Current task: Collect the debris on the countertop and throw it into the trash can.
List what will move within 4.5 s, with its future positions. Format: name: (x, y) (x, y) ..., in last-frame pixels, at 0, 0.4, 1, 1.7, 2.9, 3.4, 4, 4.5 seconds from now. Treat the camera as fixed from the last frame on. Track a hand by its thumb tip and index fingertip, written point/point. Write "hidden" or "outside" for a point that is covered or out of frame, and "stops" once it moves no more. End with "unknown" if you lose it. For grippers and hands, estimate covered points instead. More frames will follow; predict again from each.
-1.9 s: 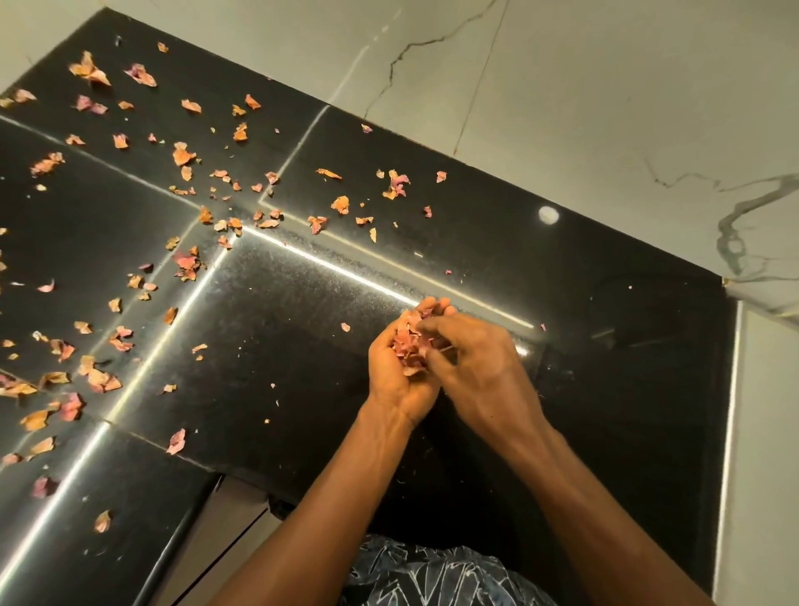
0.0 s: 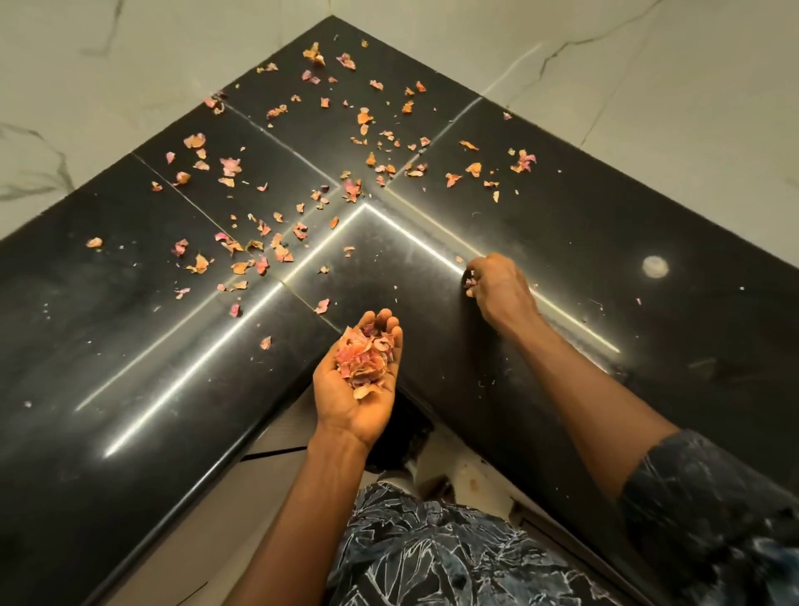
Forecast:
large bunch of dried pink petals: hidden (327, 305) (326, 255) (328, 236) (182, 310) (182, 301) (167, 329) (126, 355)
right hand: (478, 284)/(470, 279) (416, 297)/(410, 291) (400, 290)/(397, 291) (331, 226)/(316, 211) (369, 318)/(374, 310) (339, 264)/(339, 261) (278, 343)/(279, 321) (277, 348)/(275, 338)

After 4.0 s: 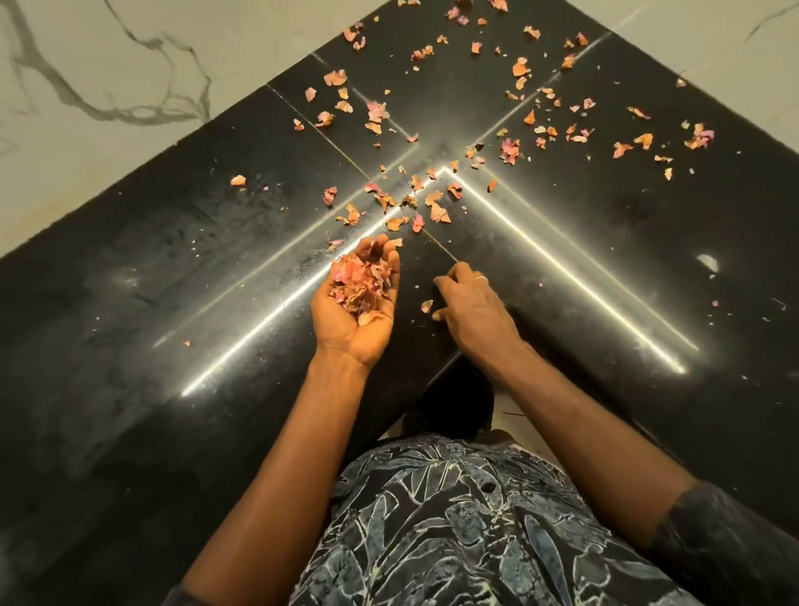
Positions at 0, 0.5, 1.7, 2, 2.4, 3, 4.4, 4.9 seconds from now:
large bunch of dried pink petals: (360, 284) (319, 307) (329, 287) (330, 297) (318, 302) (304, 305) (292, 317) (302, 311)
left hand: (352, 262)/(377, 242) (309, 283)/(332, 264) (334, 270)/(360, 254) (317, 274)/(341, 256) (307, 277)/(331, 258) (295, 282)/(315, 263) (284, 293)/(303, 274) (294, 288)/(314, 269)
right hand: (439, 309)/(439, 286) (442, 315)/(438, 304) (337, 316)/(323, 304) (362, 286)/(343, 271) (452, 282)/(446, 284) (378, 276)/(374, 262) (411, 263)/(405, 259) (420, 283)/(414, 259)

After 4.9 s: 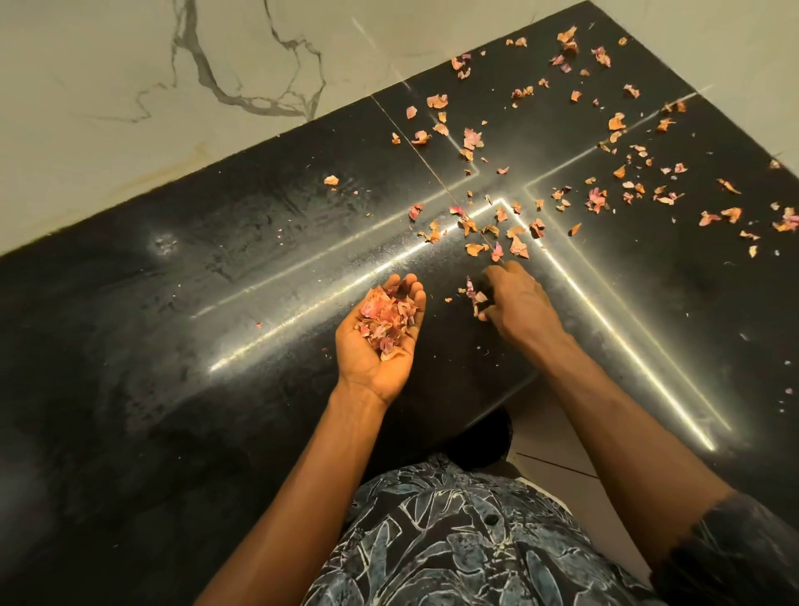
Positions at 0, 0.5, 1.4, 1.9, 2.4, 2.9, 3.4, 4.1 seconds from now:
large bunch of dried pink petals: (386, 319) (381, 320) (400, 319) (404, 319) (385, 316) (391, 322) (412, 319) (554, 370)
left hand: (382, 295)/(407, 281) (377, 295)/(402, 279) (394, 296)/(422, 283) (399, 299)/(422, 290) (379, 295)/(405, 280) (385, 300)/(409, 287) (405, 297)/(434, 286) (549, 337)/(570, 322)
right hand: (491, 311)/(488, 287) (463, 307)/(450, 274) (460, 285)/(455, 276) (434, 287)/(412, 280) (444, 347)/(437, 340) (450, 297)/(447, 294) (450, 284)/(453, 281) (594, 345)/(555, 315)

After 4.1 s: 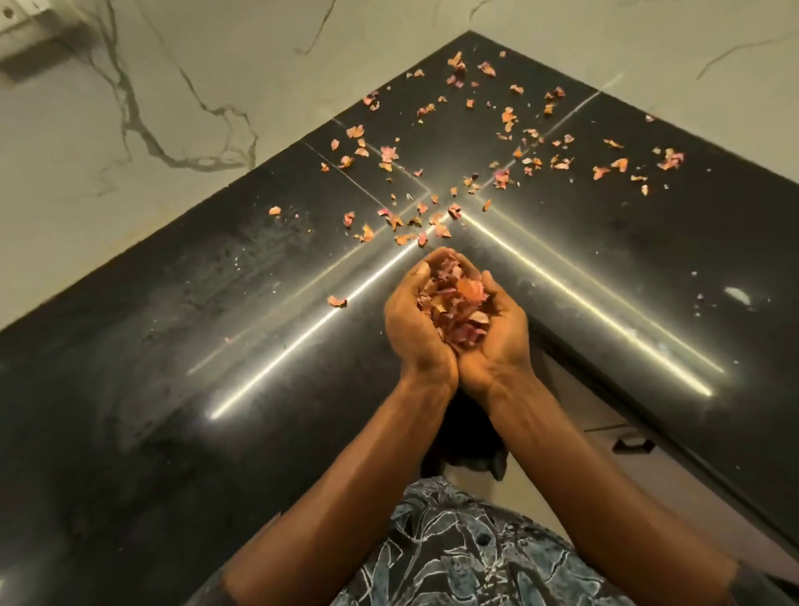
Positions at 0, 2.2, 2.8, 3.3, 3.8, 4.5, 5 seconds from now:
left hand: (436, 274)/(454, 260) (483, 413)/(490, 419) (432, 333)/(449, 312) (270, 251)/(292, 234) (321, 228)/(349, 229) (388, 240)/(399, 240) (394, 248)/(410, 244)

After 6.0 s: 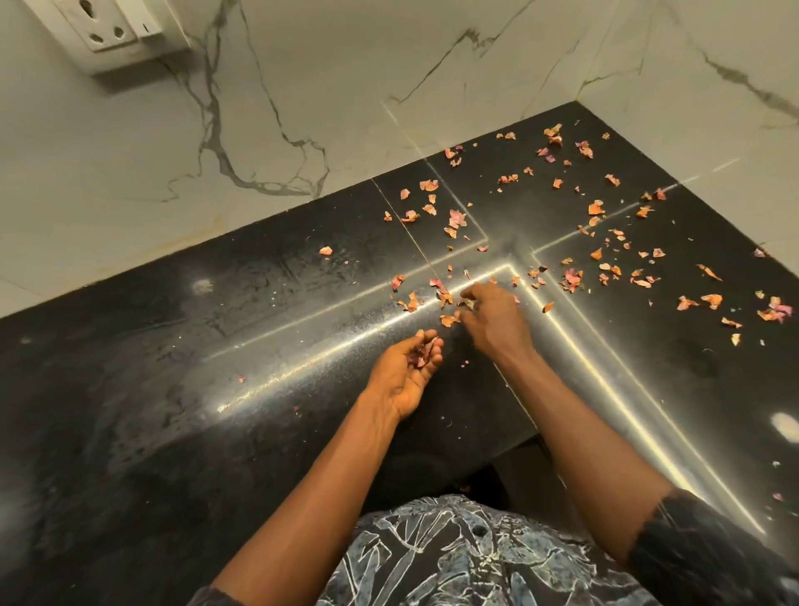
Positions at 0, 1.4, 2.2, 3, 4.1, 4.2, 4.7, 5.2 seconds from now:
small bunch of dried pink petals: (421, 355) (413, 359) (409, 348) (418, 352) (397, 348) (403, 347) (391, 348) (393, 354)
left hand: (424, 337)/(437, 336) (413, 337)/(431, 336) (395, 322)/(424, 325) (415, 329)/(436, 330) (393, 327)/(411, 326) (397, 328)/(414, 325) (387, 329)/(404, 325) (389, 333)/(405, 329)
right hand: (462, 311)/(464, 297) (457, 339)/(458, 339) (461, 364)/(452, 334) (423, 354)/(407, 349) (455, 335)/(451, 333) (424, 344)/(415, 340) (444, 307)/(433, 286) (408, 343)/(397, 340)

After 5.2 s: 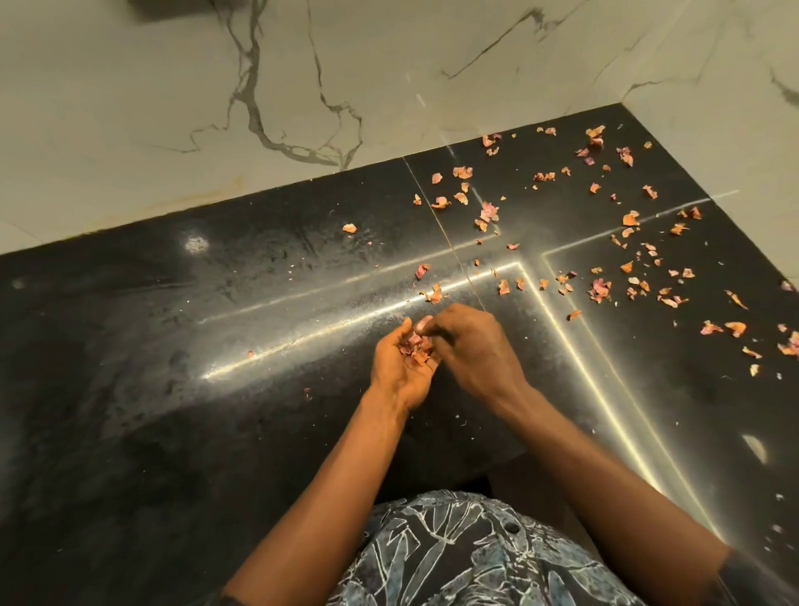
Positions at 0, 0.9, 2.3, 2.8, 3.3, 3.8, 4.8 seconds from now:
small bunch of dried pink petals: (416, 346) (385, 344) (395, 355) (373, 355) (366, 357) (333, 358) (340, 372)
pale orange dried petal: (350, 229) (350, 229) (350, 229) (350, 229) (350, 229) (350, 229) (340, 369)
left hand: (414, 324)/(432, 322) (383, 323)/(400, 317) (394, 332)/(410, 328) (373, 332)/(386, 330) (365, 337)/(380, 331) (333, 336)/(346, 333) (341, 349)/(354, 343)
right hand: (436, 338)/(425, 333) (436, 325)/(432, 328) (409, 333)/(401, 327) (407, 336)/(414, 316) (411, 329)/(401, 326) (358, 247)/(354, 238) (361, 357)/(338, 347)

